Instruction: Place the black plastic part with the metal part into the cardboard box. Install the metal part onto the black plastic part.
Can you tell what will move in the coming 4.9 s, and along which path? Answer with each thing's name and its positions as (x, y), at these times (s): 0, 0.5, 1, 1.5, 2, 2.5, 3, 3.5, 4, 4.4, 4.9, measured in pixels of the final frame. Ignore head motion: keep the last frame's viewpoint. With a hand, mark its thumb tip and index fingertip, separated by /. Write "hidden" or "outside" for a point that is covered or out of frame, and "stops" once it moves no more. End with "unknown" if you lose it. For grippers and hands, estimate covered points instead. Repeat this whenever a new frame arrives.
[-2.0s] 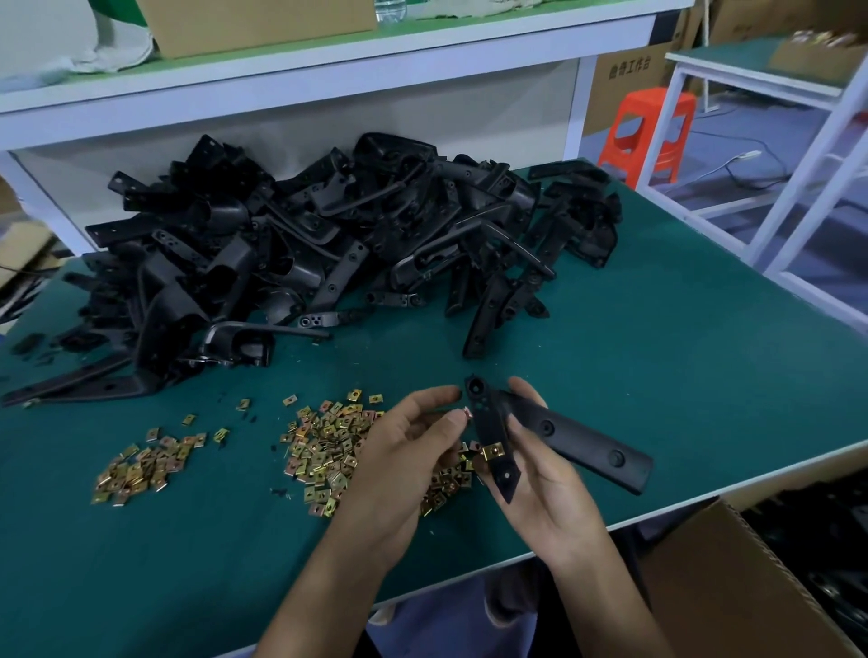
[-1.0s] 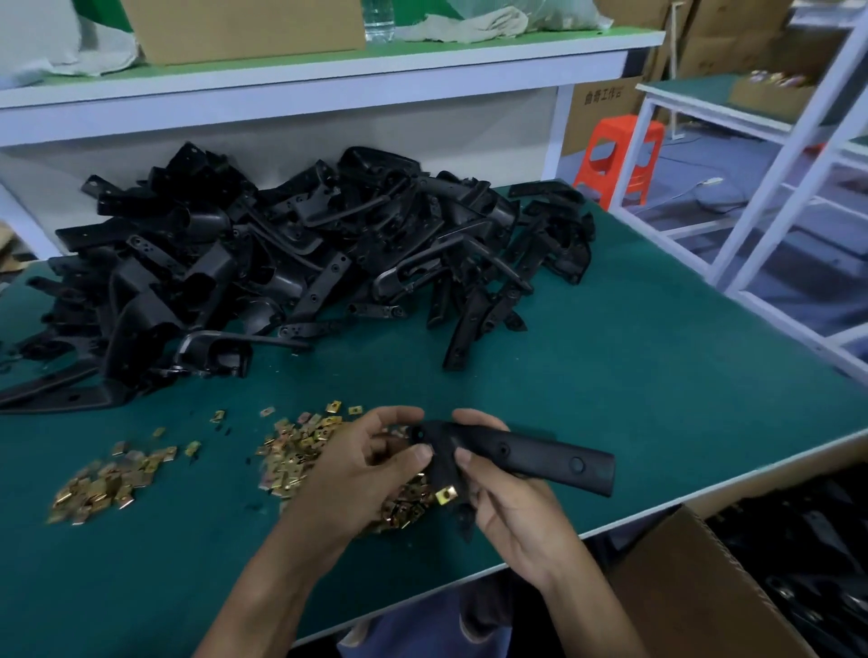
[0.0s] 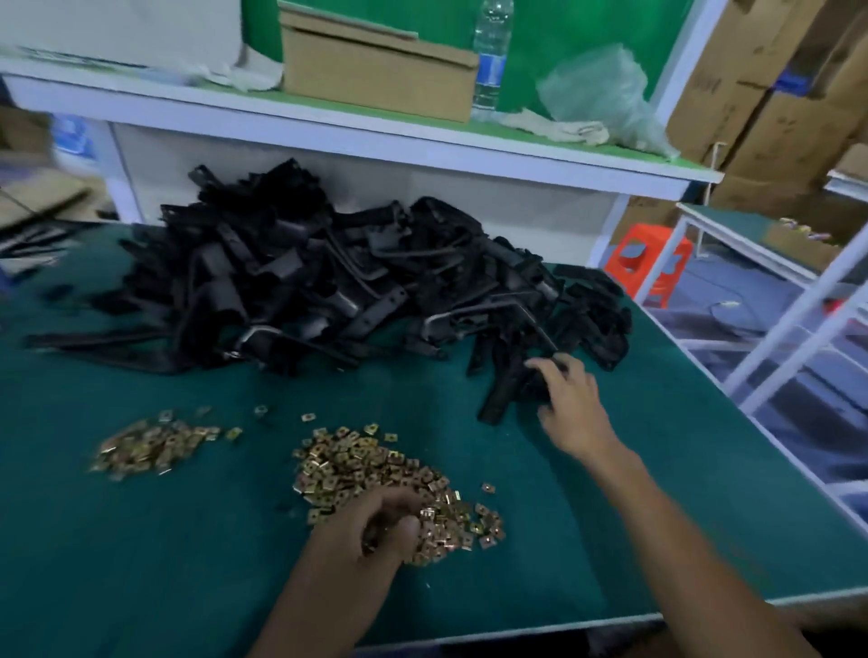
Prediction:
black plastic bracket: (510, 380) (498, 373) (523, 393) (547, 427) (539, 489) (537, 507) (520, 476) (498, 462) (490, 459) (484, 444) (494, 408)
brass metal clip: hidden hidden hidden hidden hidden (422, 517) (415, 491) (409, 482) (403, 479) (429, 448) (449, 423)
left hand: (414, 518)/(428, 494) (389, 502)/(394, 482) (413, 446)/(408, 441) (391, 455)/(405, 451) (414, 507)/(422, 504) (425, 531)/(428, 530) (413, 493)/(418, 500) (400, 478)/(408, 491) (404, 477)/(413, 495) (406, 460)/(423, 470) (383, 425)/(383, 409)
right hand: (548, 411)/(528, 366) (488, 374)/(500, 351) (531, 345)/(530, 351) (518, 423)/(526, 413) (503, 473)/(502, 423) (477, 490)/(491, 424) (460, 450)/(471, 409) (446, 449)/(442, 406) (440, 446)/(440, 408) (434, 430)/(446, 399) (456, 400)/(451, 372)

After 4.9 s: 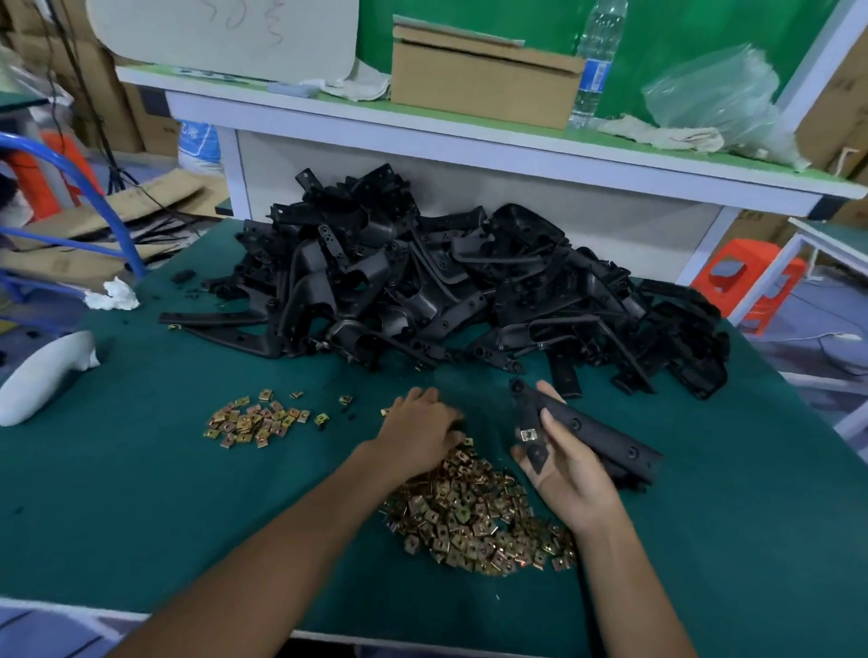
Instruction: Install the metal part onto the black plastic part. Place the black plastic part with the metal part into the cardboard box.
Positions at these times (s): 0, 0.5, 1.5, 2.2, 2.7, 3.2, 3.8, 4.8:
black plastic bracket: (627, 475) (627, 475) (627, 475) (627, 475) (627, 475) (627, 475) (687, 397) (636, 428)
left hand: (460, 428)/(459, 413) (477, 421)/(470, 421) (513, 410)/(522, 402) (530, 410)/(531, 392) unknown
right hand: (539, 413)/(534, 383) (547, 412)/(543, 380) (553, 411)/(551, 378) (548, 419)/(544, 382) unknown

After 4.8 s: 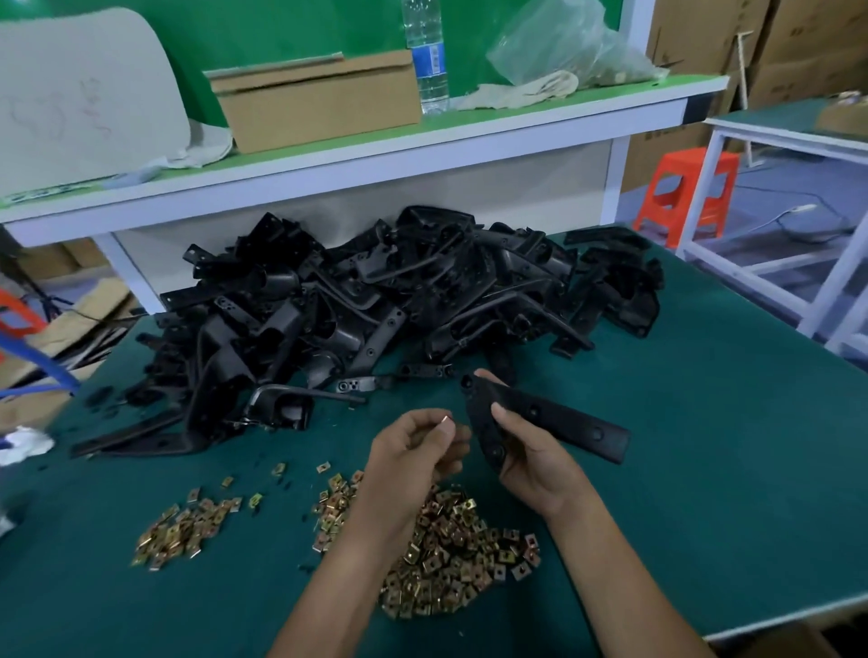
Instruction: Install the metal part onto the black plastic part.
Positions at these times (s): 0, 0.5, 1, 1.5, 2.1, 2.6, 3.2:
black plastic bracket: (534, 414) (535, 413) (531, 411) (508, 406) (502, 410) (504, 410) (528, 404)
brass metal clip: (445, 419) (470, 430) (470, 429) hidden hidden hidden (473, 430)
left hand: (448, 423)/(455, 418) (467, 432)/(475, 431) (469, 433)/(480, 436) (454, 439)/(460, 446) (446, 432)/(459, 433) (469, 421)/(454, 431) (428, 469)/(415, 447)
right hand: (485, 408)/(473, 375) (486, 413)/(480, 372) (479, 412)/(472, 372) (461, 418)/(463, 376) (456, 422)/(463, 383) (467, 420)/(472, 382) (488, 400)/(479, 378)

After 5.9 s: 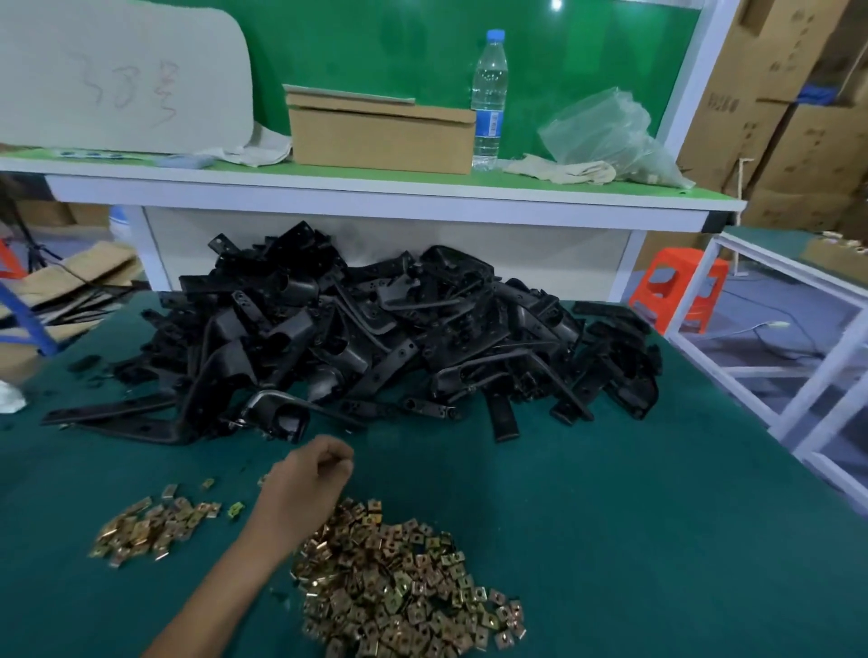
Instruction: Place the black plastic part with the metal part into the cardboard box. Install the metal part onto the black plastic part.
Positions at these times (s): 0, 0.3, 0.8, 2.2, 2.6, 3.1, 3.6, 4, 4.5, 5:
black plastic bracket: (393, 407) (402, 405) (416, 363) (528, 496) (540, 498) (530, 498) (523, 498) (513, 502) (531, 496) (543, 498)
brass metal clip: hidden hidden hidden hidden (444, 518) (465, 510) (457, 513) (459, 518) (472, 512) (488, 500)
left hand: (350, 461)/(355, 458) (402, 419)/(407, 390) (395, 374)/(398, 359) (427, 496)/(431, 500) (445, 520)/(454, 514) (464, 513)/(467, 501) (459, 518)/(456, 498) (464, 528)/(464, 500) (409, 505)/(411, 489) (373, 485)/(369, 491)

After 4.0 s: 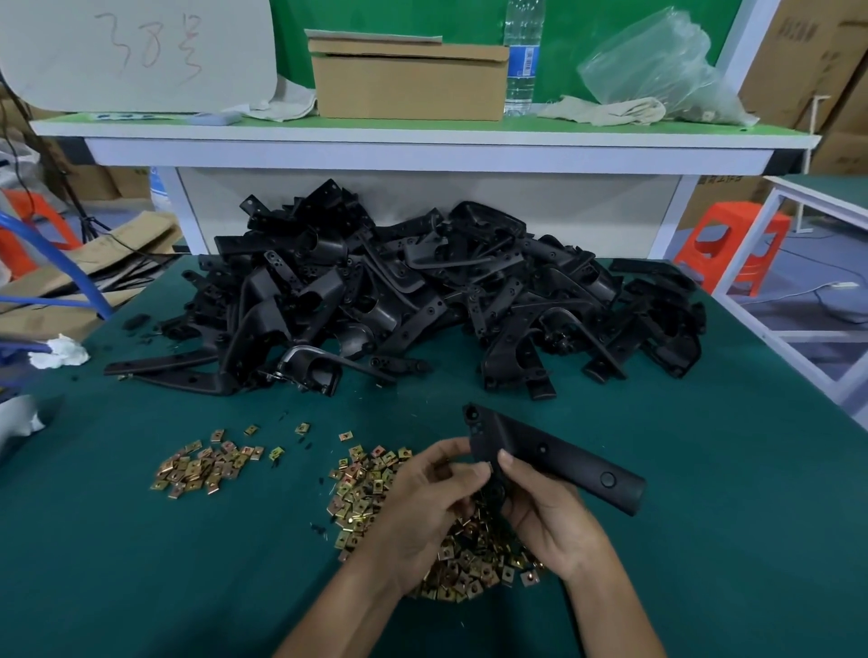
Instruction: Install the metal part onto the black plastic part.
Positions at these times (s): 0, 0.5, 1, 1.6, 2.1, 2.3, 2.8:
black plastic bracket: (542, 450) (562, 448) (574, 449) (567, 447) (564, 448) stops
brass metal clip: (488, 465) (501, 462) (518, 451) (511, 457) (508, 459) (509, 459) (502, 467)
brass metal clip: hidden hidden hidden hidden (410, 438) (416, 454) (453, 429)
left hand: (493, 475)/(493, 449) (439, 454)/(441, 439) (404, 435)/(401, 441) (425, 434)/(427, 438) (416, 443)/(419, 416) (416, 442)/(405, 420) (449, 437)/(456, 427)
right hand: (492, 454)/(464, 450) (514, 434)/(490, 423) (536, 430)/(517, 426) (529, 432)/(504, 427) (526, 434)/(503, 432) (527, 434)/(501, 430) (516, 437)/(486, 427)

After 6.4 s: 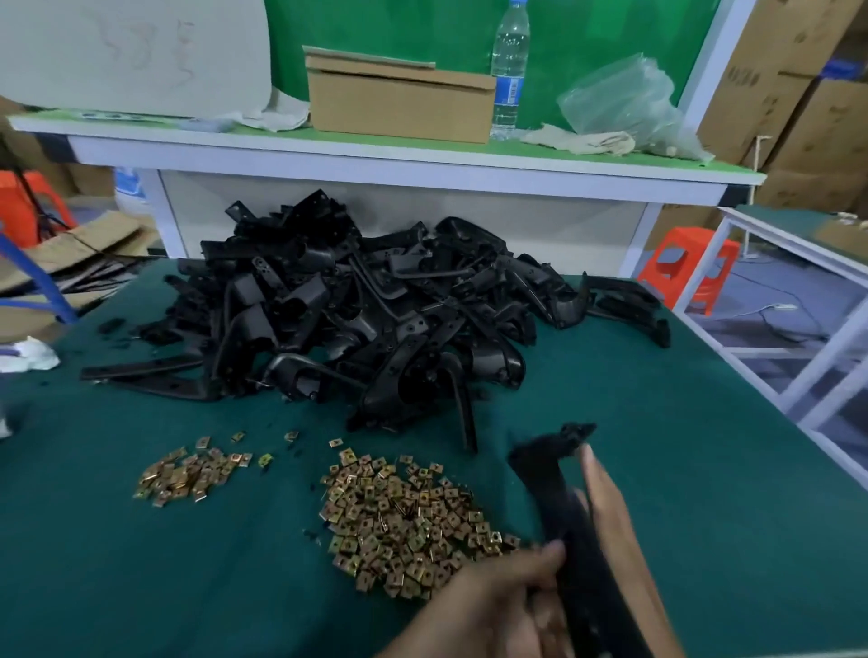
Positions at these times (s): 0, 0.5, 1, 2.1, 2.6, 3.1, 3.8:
black plastic bracket: hidden (629, 470) (555, 445) (536, 443) (548, 441) (548, 444) (541, 442)

